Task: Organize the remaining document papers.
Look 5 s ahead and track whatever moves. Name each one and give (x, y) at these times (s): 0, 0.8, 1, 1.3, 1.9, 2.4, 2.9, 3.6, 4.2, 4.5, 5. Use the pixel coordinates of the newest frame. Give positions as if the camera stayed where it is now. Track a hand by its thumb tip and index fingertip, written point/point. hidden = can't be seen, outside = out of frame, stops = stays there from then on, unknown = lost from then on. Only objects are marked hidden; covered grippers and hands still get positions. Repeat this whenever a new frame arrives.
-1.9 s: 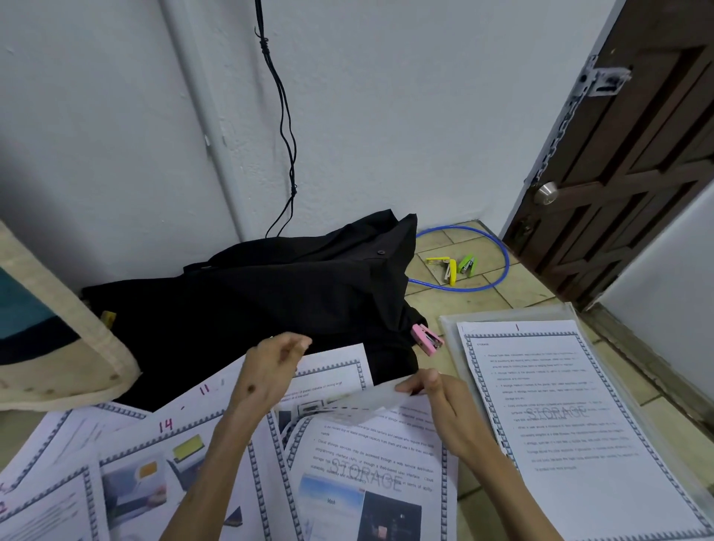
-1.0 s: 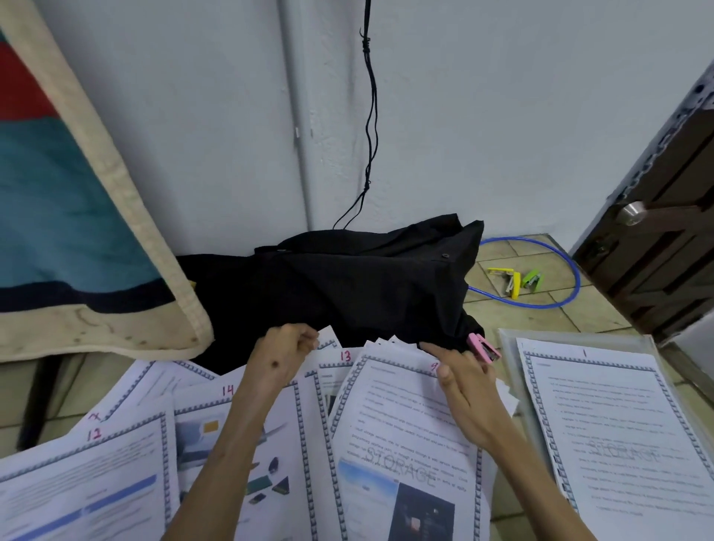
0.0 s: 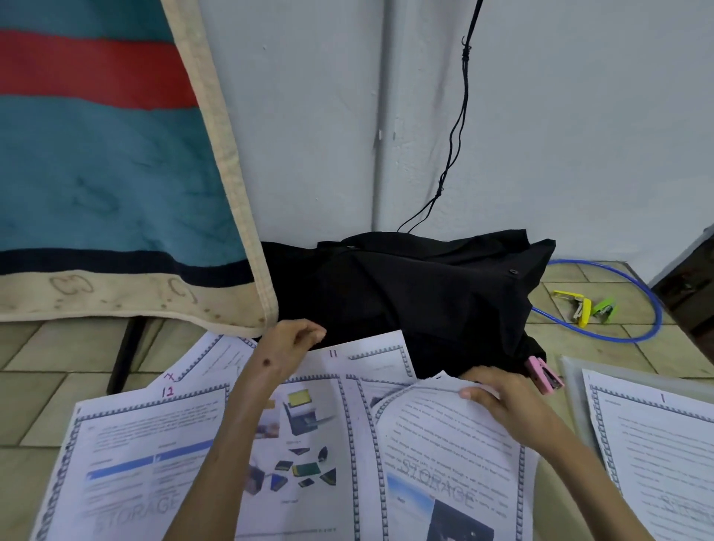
text page numbered 6: (366, 457) (377, 471) (434, 443) (399, 463) (326, 506) (326, 506) (299, 512) (233, 455) outside outside outside
text page numbered 7: (214, 363) (214, 363) (214, 363) (214, 363) (214, 363) (214, 363) (214, 363) (236, 408) (256, 448) (265, 434) (245, 420)
page 9 with two screen pictures: (452, 463) (351, 513) stops
page 14 with device pictures: (296, 457) (296, 478) (352, 468) (382, 480) (462, 513) (467, 518) (418, 538) outside stops
page 12 with blue table: (134, 469) (120, 533) (149, 525) (165, 534) (139, 533) outside outside stops
left hand: (318, 328)/(327, 330) (184, 415)/(156, 390) (127, 455)/(52, 465) (83, 450)/(77, 443) (304, 429)/(288, 396) (196, 465)/(178, 427) (284, 422)/(286, 419) (174, 361)/(176, 356) (36, 498)/(45, 493) outside/(40, 509) (54, 482)/(55, 476)
right hand: (452, 386)/(450, 388) (363, 424)/(380, 382) (424, 404)/(443, 378) (465, 410)/(465, 397) (543, 481)/(535, 435) (287, 508)/(320, 427) (344, 454)/(341, 418) (394, 452)/(401, 405) (269, 370)/(255, 356) (244, 357)/(256, 343) (223, 345)/(225, 335)

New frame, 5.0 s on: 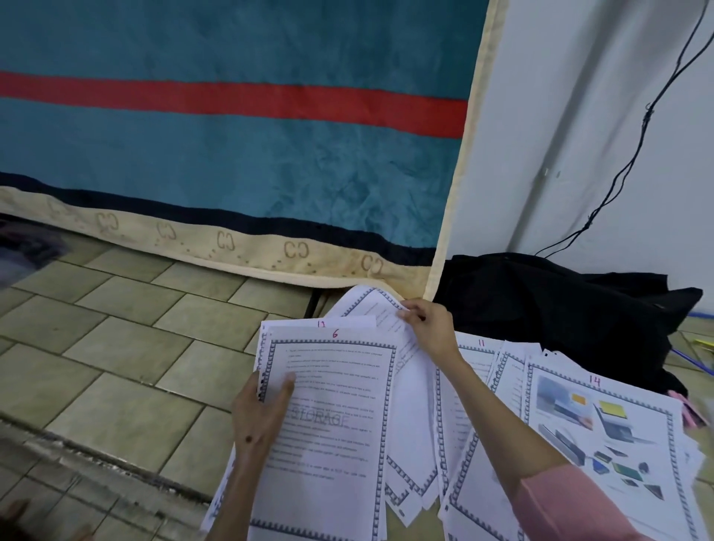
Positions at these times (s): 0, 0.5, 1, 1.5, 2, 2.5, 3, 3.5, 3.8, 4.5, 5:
text page numbered 6: (324, 435) (332, 422) (328, 400) (371, 371) (478, 446) (461, 429) (477, 432) (479, 435) (478, 434) (472, 426) (466, 427)
text page numbered 7: (404, 374) (376, 261) (503, 396) (491, 459) (537, 387) (533, 382) hidden hidden hidden (394, 377) hidden
page 8 with memory card pictures: hidden (362, 312) (362, 312) (362, 312) (362, 312) (362, 312) (362, 312) (362, 312) (376, 310) (350, 295) (335, 312)
page 12 with blue table: (312, 325) (312, 325) (312, 325) (312, 325) (312, 325) (337, 411) (347, 410) (344, 414) (340, 386) stops
left hand: (291, 372)/(285, 371) (300, 365)/(294, 363) (297, 346)/(296, 346) (332, 272)/(341, 265) (435, 391)/(424, 373) (329, 376)/(317, 358) (311, 372)/(311, 367) (333, 376)/(336, 365) (299, 346)/(307, 367) (291, 288)/(289, 283) (286, 341)/(286, 332)
right hand: (399, 311)/(398, 306) (453, 235)/(454, 228) (577, 363)/(562, 349) (537, 415)/(518, 401) (523, 425)/(520, 413) (512, 422)/(515, 410) (530, 434)/(558, 455) (528, 446)/(529, 419) (533, 423)/(530, 405) (524, 426)/(533, 416) (513, 417)/(514, 408)

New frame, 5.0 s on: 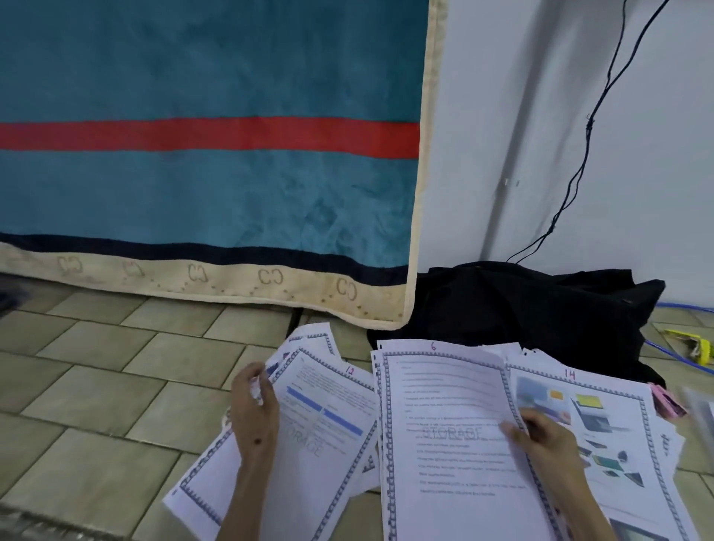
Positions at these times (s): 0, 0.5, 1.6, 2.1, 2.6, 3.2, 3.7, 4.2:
text page numbered 6: (455, 444) (459, 438) (478, 428) (482, 414) (495, 384) (436, 379) (423, 397) (386, 380)
text page numbered 7: hidden hidden (401, 381) (401, 381) (437, 322) (378, 318) (404, 311) (401, 290)
page 8 with memory card pictures: (301, 344) (286, 341) (342, 324) (341, 284) (393, 233) (386, 267) (350, 281) (382, 254)
left hand: (264, 374)/(263, 364) (226, 376)/(227, 376) (285, 373)/(290, 370) (303, 273)/(306, 267) (382, 173)/(399, 152) (380, 328)/(375, 333) (353, 341)/(346, 345) (347, 326)/(346, 329)
right hand: (501, 428)/(501, 419) (505, 422)/(506, 407) (529, 423)/(531, 400) (534, 406)/(534, 401) (551, 405)/(559, 396) (488, 391)/(489, 376) (481, 391)/(484, 392) (413, 388)/(413, 371)

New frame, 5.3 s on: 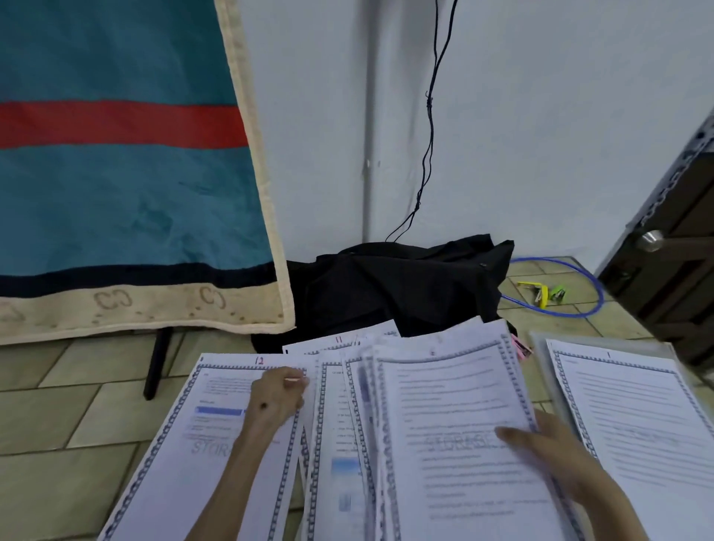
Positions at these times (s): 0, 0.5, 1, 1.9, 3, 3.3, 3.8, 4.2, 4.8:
text page numbered 6: (463, 441) (469, 448) (471, 445) (336, 458) (326, 484) (284, 445) (420, 404) (493, 438) (481, 434)
text page numbered 7: hidden (445, 342) (459, 339) (327, 333) hidden hidden hidden hidden hidden
page 8 with memory card pictures: hidden hidden hidden hidden (254, 402) (179, 408) hidden hidden hidden
page 9 with two screen pictures: (338, 452) (317, 439) (257, 462) (208, 444) (194, 350) (197, 332) hidden hidden hidden
page 14 with device pictures: (383, 391) (383, 391) (383, 391) (383, 391) (383, 391) (383, 391) (378, 427) (376, 442) (303, 444)
left hand: (298, 381)/(302, 380) (292, 368)/(288, 365) (210, 396)/(184, 385) (201, 408)/(204, 392) (176, 415)/(173, 401) (171, 405)/(186, 401) (257, 392)/(262, 386) (361, 395)/(335, 386) (255, 401)/(234, 399)
right hand: (486, 435)/(487, 421) (505, 444)/(501, 426) (501, 445)/(506, 435) (366, 458)/(369, 423) (363, 468)/(364, 442) (323, 424)/(332, 408) (448, 392)/(446, 388) (512, 443)/(532, 429) (512, 431)/(524, 400)

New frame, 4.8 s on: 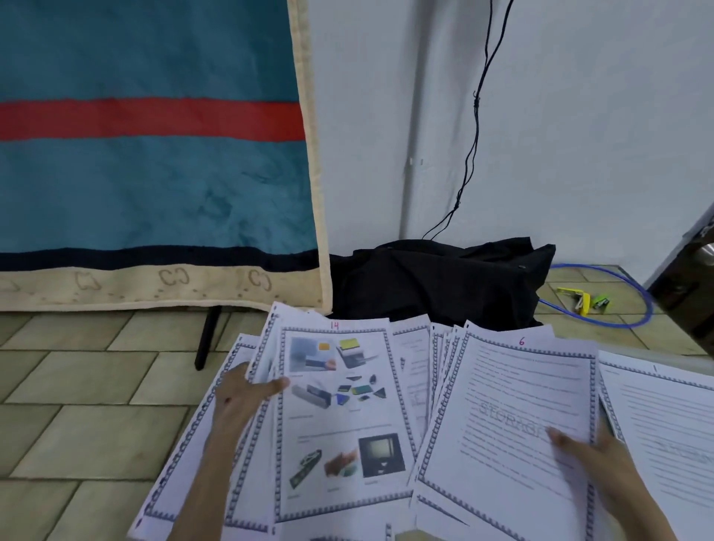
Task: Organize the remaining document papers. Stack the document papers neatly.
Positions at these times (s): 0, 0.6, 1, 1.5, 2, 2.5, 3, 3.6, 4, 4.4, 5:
text page numbered 6: (511, 433) (519, 425) (552, 407) (495, 429) (490, 435) (492, 431) (556, 387) (367, 434) (358, 401) (363, 366) (358, 364)
mostly blank page numbered 10: (257, 435) (265, 454) (265, 454) (303, 442) (226, 390) (320, 427) (336, 449) (264, 427) hidden hidden hidden
page 14 with device pictures: (340, 418) (347, 428) (411, 434) (443, 470) stops
left hand: (294, 378)/(275, 375) (310, 401)/(296, 399) (390, 394)/(376, 386) (293, 392)/(253, 380) (226, 306)/(230, 307) (283, 354)/(284, 355) (292, 386)/(289, 381) (309, 378)/(303, 392) (301, 362)/(310, 343) (311, 331)/(299, 320) (312, 332)/(310, 335)
right hand: (544, 433)/(559, 404) (563, 435)/(569, 416) (556, 416)/(561, 426) (525, 433)/(530, 426) (524, 430)/(531, 427) (526, 430)/(531, 427) (587, 384)/(581, 381) (403, 429)/(409, 405) (405, 379)/(407, 361) (404, 353)/(415, 313) (389, 368)/(398, 345)

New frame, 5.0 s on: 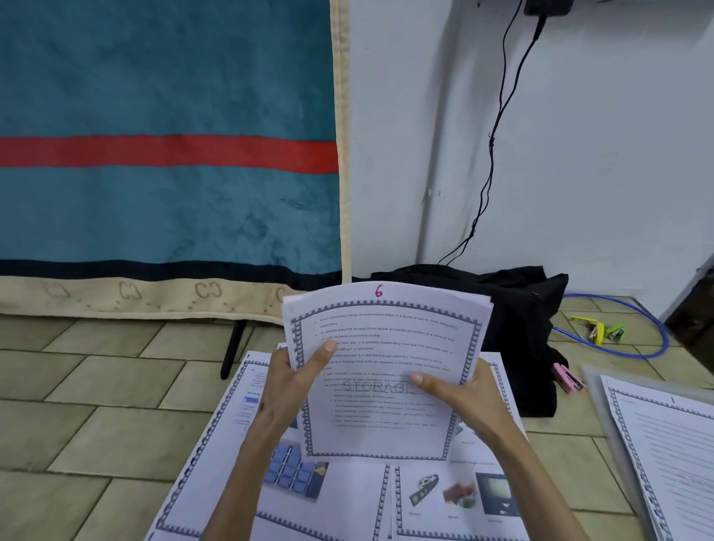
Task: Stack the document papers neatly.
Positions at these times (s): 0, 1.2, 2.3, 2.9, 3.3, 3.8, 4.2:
text page numbered 6: (382, 374) (378, 365) (403, 393) (454, 449) (469, 439) (471, 433) (469, 446)
left hand: (341, 341)/(339, 344) (346, 386)/(334, 373) (333, 320)/(340, 309) (395, 343)/(409, 343) (410, 345)/(424, 343) (435, 372)/(441, 375) (440, 382)/(437, 384)
right hand: (410, 379)/(418, 358) (399, 397)/(404, 370) (430, 405)/(426, 389) (510, 441)/(487, 448) (509, 426)/(496, 422) (512, 407)/(500, 402) (508, 407)/(498, 402)

